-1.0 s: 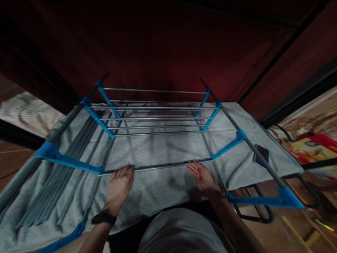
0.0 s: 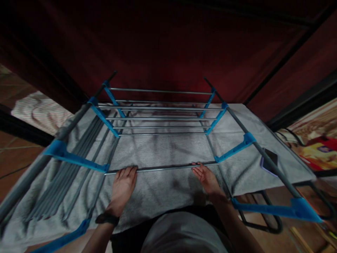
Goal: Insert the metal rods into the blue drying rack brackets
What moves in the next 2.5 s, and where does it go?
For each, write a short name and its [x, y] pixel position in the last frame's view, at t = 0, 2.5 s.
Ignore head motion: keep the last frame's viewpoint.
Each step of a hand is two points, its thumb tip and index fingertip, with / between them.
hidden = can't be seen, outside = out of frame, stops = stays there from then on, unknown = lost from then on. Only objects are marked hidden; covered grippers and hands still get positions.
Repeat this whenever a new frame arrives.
left hand: [136, 174]/[138, 168] [118, 174]/[114, 173]

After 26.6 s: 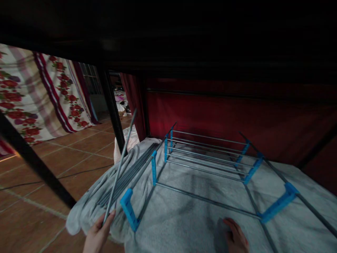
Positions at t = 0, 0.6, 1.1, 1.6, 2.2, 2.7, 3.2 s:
metal rod: hidden hidden hidden [190, 244] [216, 223] [215, 223] [200, 209]
right hand: [227, 233]/[225, 223] [210, 221]/[208, 214] [257, 238]/[251, 234] [269, 231]/[269, 235] [259, 237]/[258, 238] [252, 229]/[251, 233] [238, 230]/[241, 224]

